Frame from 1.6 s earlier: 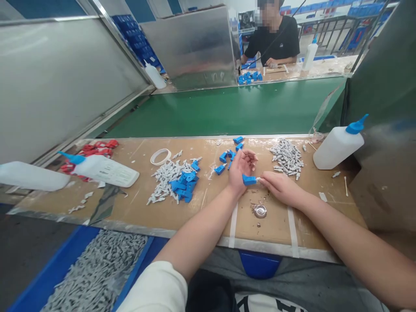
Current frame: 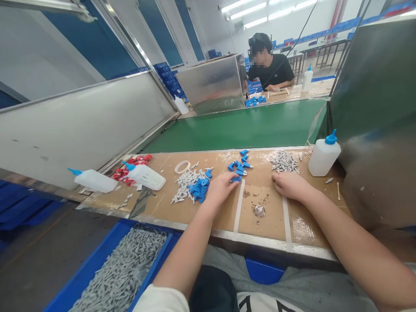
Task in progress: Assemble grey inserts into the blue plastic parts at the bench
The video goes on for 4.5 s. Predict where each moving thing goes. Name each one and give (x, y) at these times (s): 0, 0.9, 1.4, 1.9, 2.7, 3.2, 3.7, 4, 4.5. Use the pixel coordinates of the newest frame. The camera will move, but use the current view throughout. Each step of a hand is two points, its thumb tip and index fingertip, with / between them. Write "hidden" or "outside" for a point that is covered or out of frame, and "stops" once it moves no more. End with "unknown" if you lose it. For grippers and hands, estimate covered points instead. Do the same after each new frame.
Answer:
blue plastic part: (236, 179) (227, 176) (227, 176) (227, 176) (227, 176) (227, 176) (227, 176) (227, 176) hidden
blue plastic part: hidden (224, 162) (252, 169) (253, 166) (255, 174) (257, 175) (258, 176) (259, 175) (233, 162)
small grey insert: hidden (261, 191) (256, 202) (260, 192) (264, 175) (264, 175) (263, 176) (263, 175) hidden
left hand: (238, 183)/(240, 180) (228, 168)/(223, 162) (254, 164)/(258, 168) (253, 162)/(255, 167) (256, 163)/(253, 179) (254, 166)/(256, 176) (254, 169)/(256, 177) (255, 169)/(257, 175) (232, 162)/(232, 159)
right hand: (276, 183)/(277, 185) (260, 192)/(262, 195) (259, 206)/(260, 209) (261, 192)/(262, 193) (266, 176)/(265, 177) (266, 176)/(269, 182) (263, 176)/(268, 184) (264, 176)/(267, 183) (275, 173)/(272, 170)

